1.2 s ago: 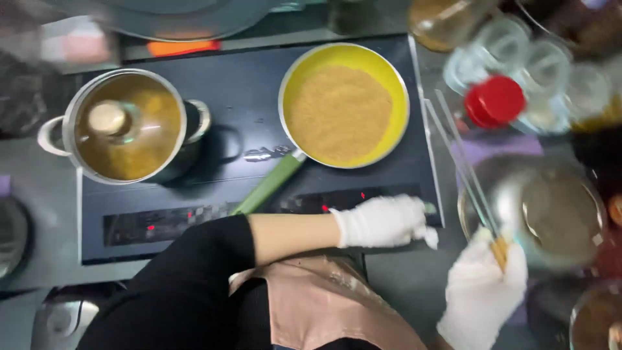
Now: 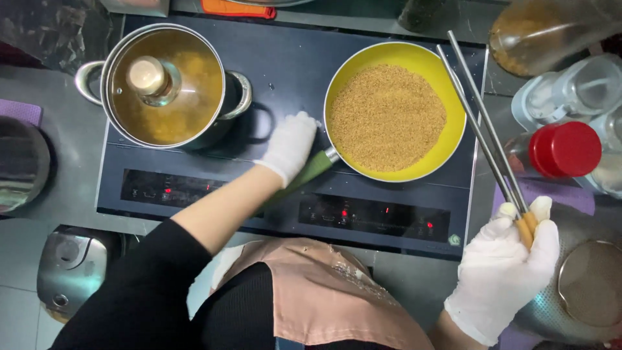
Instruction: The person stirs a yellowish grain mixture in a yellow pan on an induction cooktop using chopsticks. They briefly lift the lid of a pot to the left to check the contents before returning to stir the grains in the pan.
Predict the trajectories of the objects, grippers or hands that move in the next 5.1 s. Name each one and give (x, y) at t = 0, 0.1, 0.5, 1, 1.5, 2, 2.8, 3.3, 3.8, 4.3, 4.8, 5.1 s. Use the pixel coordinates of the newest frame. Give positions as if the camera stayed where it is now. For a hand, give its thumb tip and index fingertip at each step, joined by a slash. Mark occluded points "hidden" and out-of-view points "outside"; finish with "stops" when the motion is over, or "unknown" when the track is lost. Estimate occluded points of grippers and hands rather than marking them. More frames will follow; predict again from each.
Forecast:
metal chopsticks with wooden handles: (491, 144) (487, 148) (459, 155) (448, 152) (439, 155) (439, 157) (473, 172) (468, 169) (456, 168) (423, 202) (450, 193) (414, 196)
crumpled white tissue: (321, 119) (311, 108) (322, 138) (274, 101) (302, 142) (311, 149) (300, 152) (275, 125) (292, 136) (295, 144) (287, 144) (287, 144)
left hand: (307, 128)/(313, 131) (312, 117)/(313, 124) (319, 137)/(322, 141) (268, 121)/(271, 109) (297, 158)/(296, 158) (304, 151)/(291, 156) (298, 157)/(304, 152) (272, 126)/(276, 126) (283, 149)/(284, 147) (283, 150)/(286, 130) (288, 182)/(291, 166) (311, 196)/(317, 178)
right hand: (509, 228)/(546, 220) (539, 235)/(546, 215) (522, 245)/(523, 220) (514, 240)/(512, 213) (508, 241)/(504, 214) (506, 241)/(502, 214) (521, 265)/(530, 242) (526, 261)/(524, 234) (516, 252)/(509, 227) (424, 224)/(433, 212) (445, 215)/(457, 199) (429, 221)/(433, 206)

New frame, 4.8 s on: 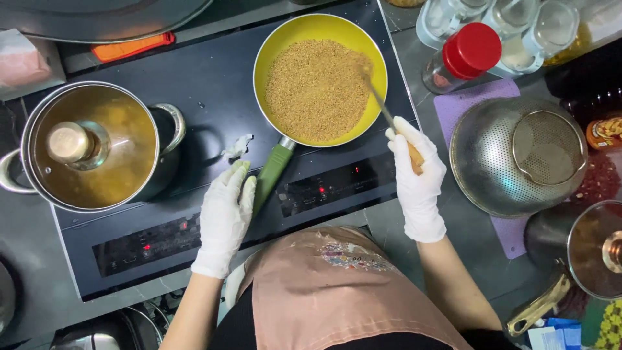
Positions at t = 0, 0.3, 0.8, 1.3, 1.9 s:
metal chopsticks with wooden handles: (391, 121) (363, 137) (403, 132) (362, 77) (381, 119)
left hand: (252, 179)/(249, 164) (279, 182)/(276, 163) (297, 186)/(299, 164) (270, 193)/(259, 166) (333, 210)/(321, 200)
right hand: (396, 141)/(399, 123) (385, 152)/(383, 138) (408, 120)/(414, 114) (358, 64)/(355, 59) (400, 121)/(390, 108)

